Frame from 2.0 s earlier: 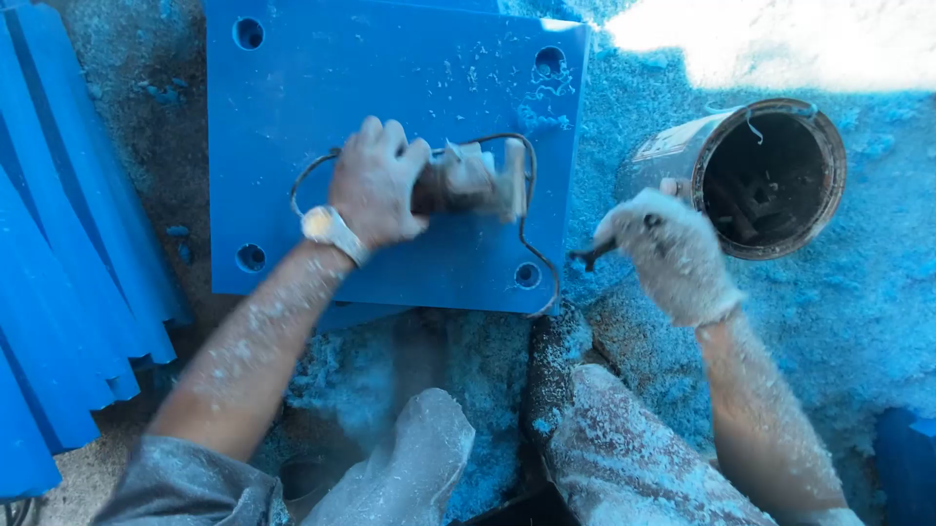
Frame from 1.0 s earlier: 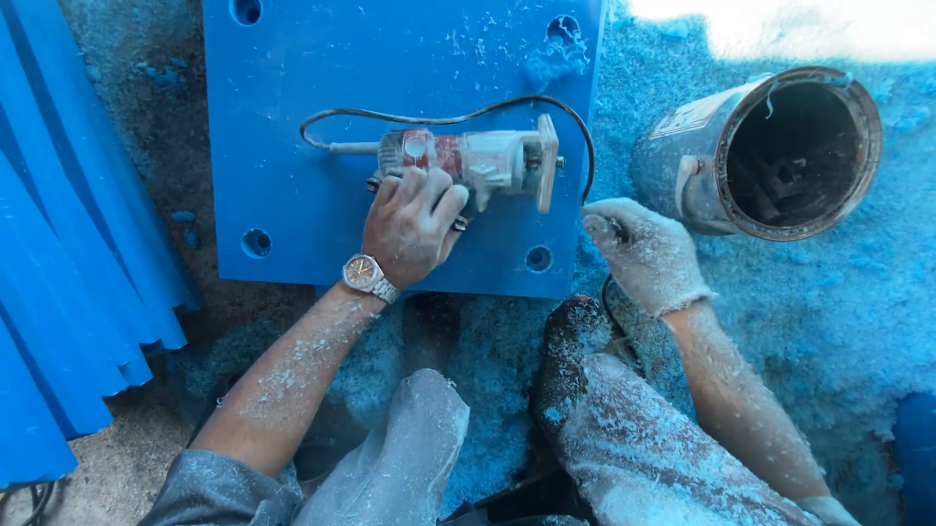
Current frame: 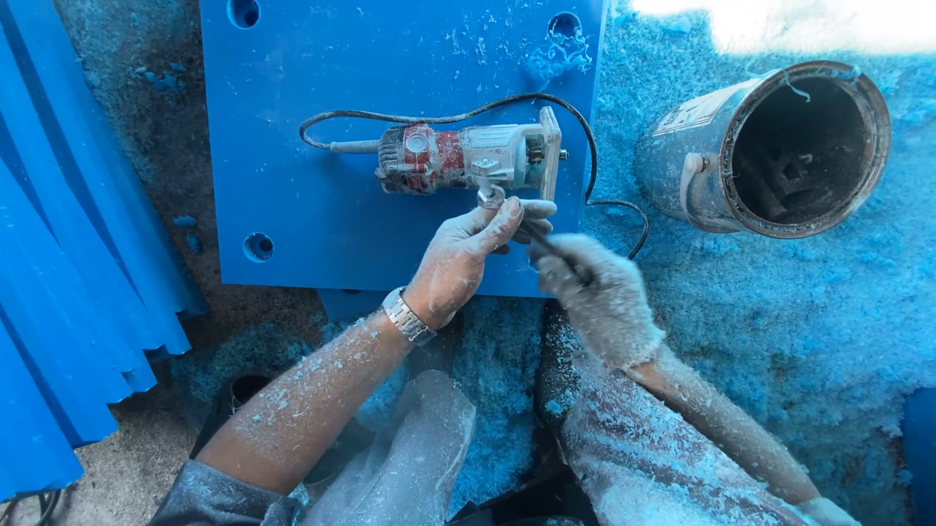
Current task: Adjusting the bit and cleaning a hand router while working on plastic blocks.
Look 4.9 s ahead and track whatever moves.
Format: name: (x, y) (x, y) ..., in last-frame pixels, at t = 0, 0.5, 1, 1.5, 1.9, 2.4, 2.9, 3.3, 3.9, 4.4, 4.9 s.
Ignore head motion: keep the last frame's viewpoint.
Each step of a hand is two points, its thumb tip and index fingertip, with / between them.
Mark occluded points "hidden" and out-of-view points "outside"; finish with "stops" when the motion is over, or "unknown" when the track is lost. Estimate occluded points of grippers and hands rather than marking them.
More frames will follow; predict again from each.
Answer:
small open-ended steel wrench: (524, 226) (570, 143) (551, 126) (534, 123) (533, 253) (555, 219) (552, 216) (547, 201) (541, 201) (533, 203) (533, 204)
left hand: (513, 209)/(545, 216) (501, 200)/(493, 201) (461, 179)/(447, 150) (460, 178)/(448, 147) (457, 176)/(450, 144) (458, 182)/(452, 149) (460, 182)/(452, 148) (459, 183)/(453, 150) (461, 185)/(454, 152) (517, 235)/(514, 238) (537, 231)/(537, 230)
right hand: (536, 280)/(528, 267) (595, 143)/(594, 120) (557, 133)/(552, 112) (526, 88)/(530, 79) (525, 255)/(526, 233) (549, 277)/(546, 248) (569, 231)/(576, 209) (545, 256)/(551, 227) (531, 252)/(531, 226) (532, 256)/(525, 220) (626, 217)/(620, 172)

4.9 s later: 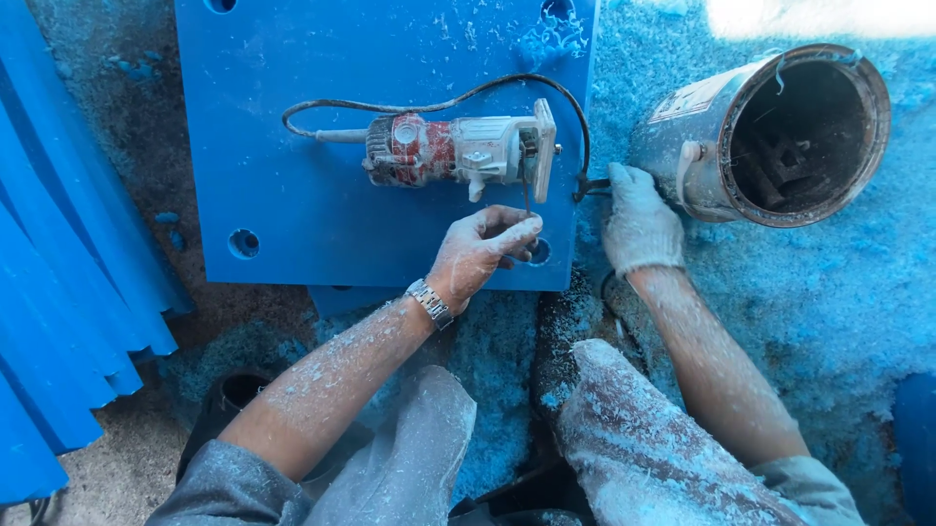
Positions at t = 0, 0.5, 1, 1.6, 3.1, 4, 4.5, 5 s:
small open-ended steel wrench: (526, 200) (525, 196) (521, 194) (513, 190) (523, 186) stops
long dark open-ended wrench: (601, 184) (584, 224) (533, 189) (525, 138) (535, 186) (529, 186) (519, 188) (524, 198)
left hand: (531, 227)/(532, 226) (525, 224)/(526, 226) (524, 222)/(523, 222) (517, 215)/(516, 215) (515, 211)/(523, 210) (538, 201)/(522, 225) (530, 201)/(517, 216) (512, 200)/(523, 212)
right hand: (622, 211)/(616, 166) (578, 236)/(590, 245) (549, 226)/(570, 222) (591, 158)/(578, 148) (526, 207)/(542, 222) (522, 269)/(523, 246) (529, 246)/(511, 242) (516, 238)/(524, 256)

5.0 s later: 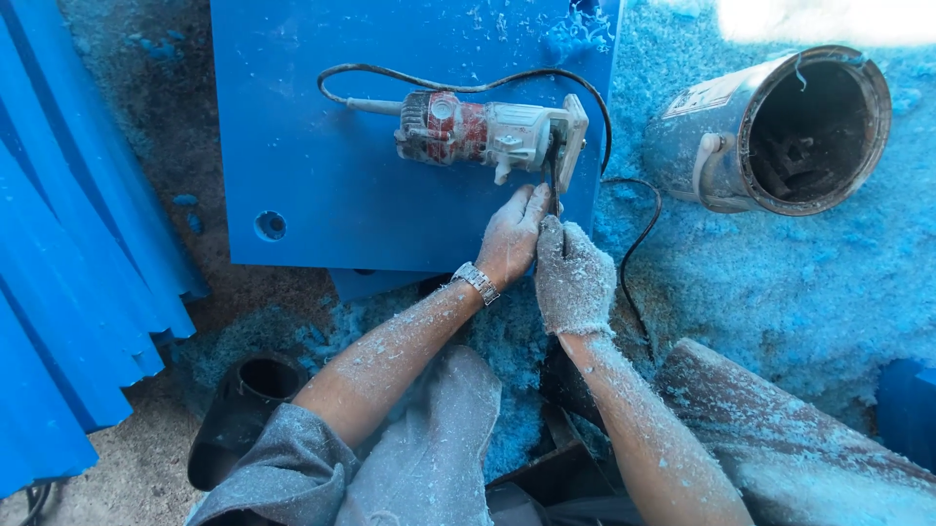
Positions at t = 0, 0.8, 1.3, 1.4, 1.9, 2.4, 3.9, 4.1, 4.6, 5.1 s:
long dark open-ended wrench: (556, 187) (559, 153) (556, 139) (554, 139) (553, 140) (558, 142) (559, 164) (556, 162) (556, 185) (560, 181)
left hand: (542, 189)/(548, 202) (537, 190)/(546, 211) (543, 186)/(538, 188) (543, 185)/(538, 189) (543, 188)/(539, 187) (539, 181)/(544, 190) (542, 177)/(554, 183) (540, 173)/(554, 183) (545, 173)/(547, 194) (547, 177)/(545, 204)
right hand: (545, 226)/(551, 244) (576, 151)/(573, 147) (572, 110)/(568, 140) (572, 107)/(566, 140) (574, 100)/(574, 125) (554, 145)/(566, 160) (545, 200)/(551, 189) (540, 210)/(547, 187) (552, 228)/(568, 171) (550, 212)/(551, 209)

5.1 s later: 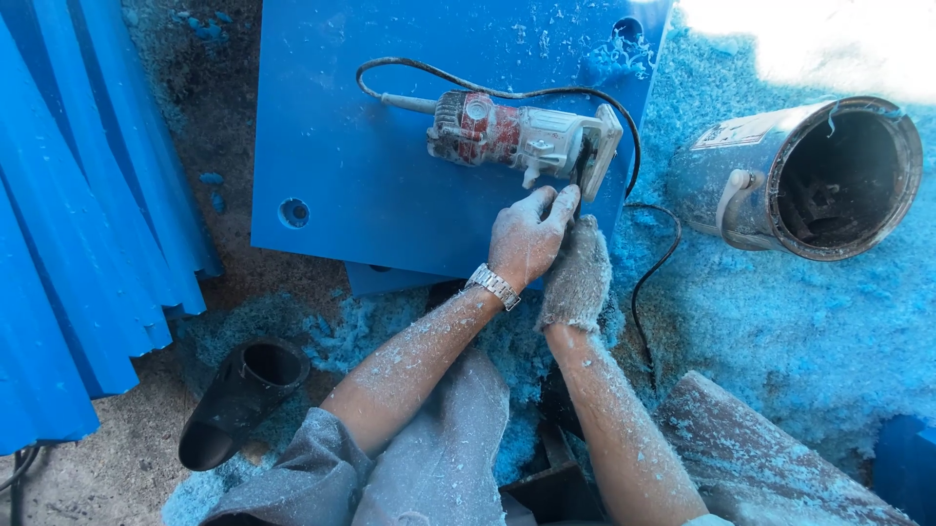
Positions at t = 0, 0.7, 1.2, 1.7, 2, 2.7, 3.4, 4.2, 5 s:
small open-ended steel wrench: (575, 177) (569, 178) (574, 176) (572, 175) (568, 179) (570, 178) (570, 188) (567, 192) (567, 213)
long dark open-ended wrench: (581, 197) (574, 197) (578, 193) (585, 186) (583, 186) (584, 189) (587, 189) (577, 199) (658, 257)
left hand: (570, 193)/(564, 219) (564, 189)/(564, 192) (567, 186)/(567, 195) (574, 188)/(582, 206) (579, 203)/(569, 211) (567, 204)/(557, 200) (565, 201)/(557, 198) (564, 207)/(561, 218) (564, 233)/(558, 257)
right hand: (568, 228)/(569, 225) (561, 236)/(561, 226) (566, 226)/(550, 223) (590, 215)/(569, 255) (586, 213)/(566, 256) (589, 222)/(574, 257) (590, 221)/(575, 256) (579, 229)/(558, 258) (683, 301)/(683, 336)

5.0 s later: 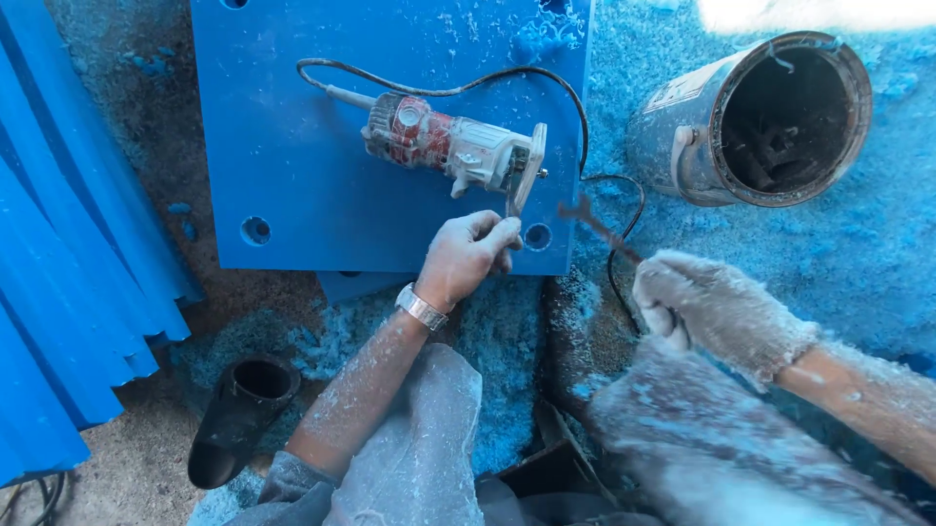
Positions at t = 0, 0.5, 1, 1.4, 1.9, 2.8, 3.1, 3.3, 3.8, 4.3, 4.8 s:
red and grey corded hand router: (452, 146) (452, 146) (452, 146) (452, 146) (452, 146) (490, 154) (483, 164) (479, 168) (477, 173) (484, 192) (484, 207)
small open-ended steel wrench: (509, 205) (501, 200) (494, 194) (493, 196) (482, 217) (454, 249) stops
long dark open-ended wrench: (610, 237) (563, 207) (589, 199) (572, 210) (539, 219) (762, 191) (759, 229) (739, 227) (693, 222) (734, 89) (730, 103)
left hand: (515, 224)/(515, 248) (491, 229)/(480, 238) (478, 211)/(475, 223) (475, 216)/(471, 229) (469, 246)/(456, 243) (508, 198)/(492, 112) (513, 209)/(479, 119) (515, 214)/(479, 122) (514, 217)/(478, 127) (522, 237)/(493, 145) (522, 242)/(501, 155)
right hand: (638, 278)/(644, 313) (567, 232)/(544, 258) (570, 238)/(544, 266) (559, 239)/(538, 270) (521, 257)/(517, 284) (704, 257)/(667, 276) (633, 271)/(614, 309) (634, 276)/(609, 304) (743, 342)/(699, 345) (687, 198)/(636, 222) (693, 196)/(649, 231)

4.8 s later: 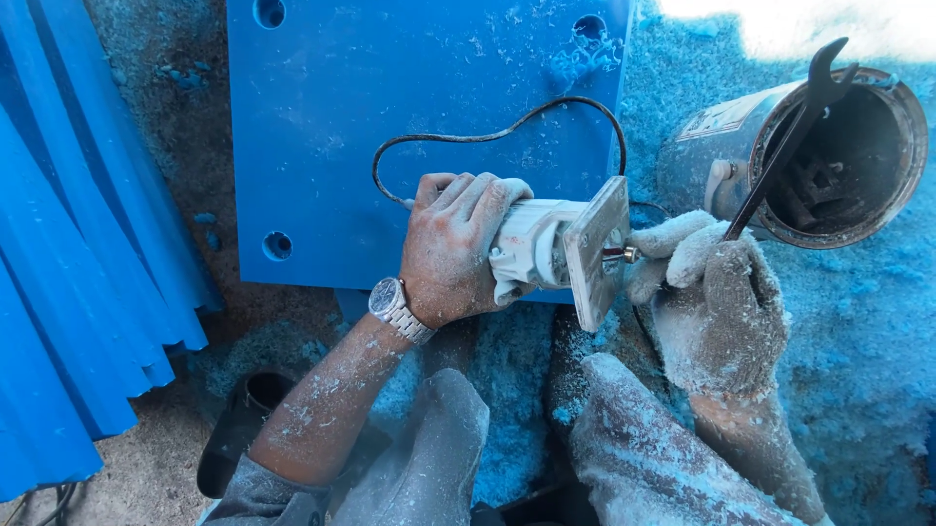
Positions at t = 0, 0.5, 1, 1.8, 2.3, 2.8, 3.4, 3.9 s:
red and grey corded hand router: (505, 241) (493, 232) (490, 227) (495, 235) (486, 220) (486, 209) stops
long dark open-ended wrench: (782, 153) (571, 193) hidden hidden hidden hidden hidden hidden
left hand: (542, 280)/(525, 191) (507, 266)/(495, 186) (491, 250)/(496, 183) (491, 238)/(505, 191) (493, 253)/(494, 181) (492, 249)/(510, 178) (487, 242)/(517, 178) (487, 241)/(517, 178)
right hand: (734, 252)/(682, 282) (612, 253)/(600, 266) (605, 267)/(604, 237) (621, 250)/(585, 267) (595, 255)/(592, 234) (572, 245)/(579, 216) (583, 239)/(581, 234) (581, 230)/(582, 210)

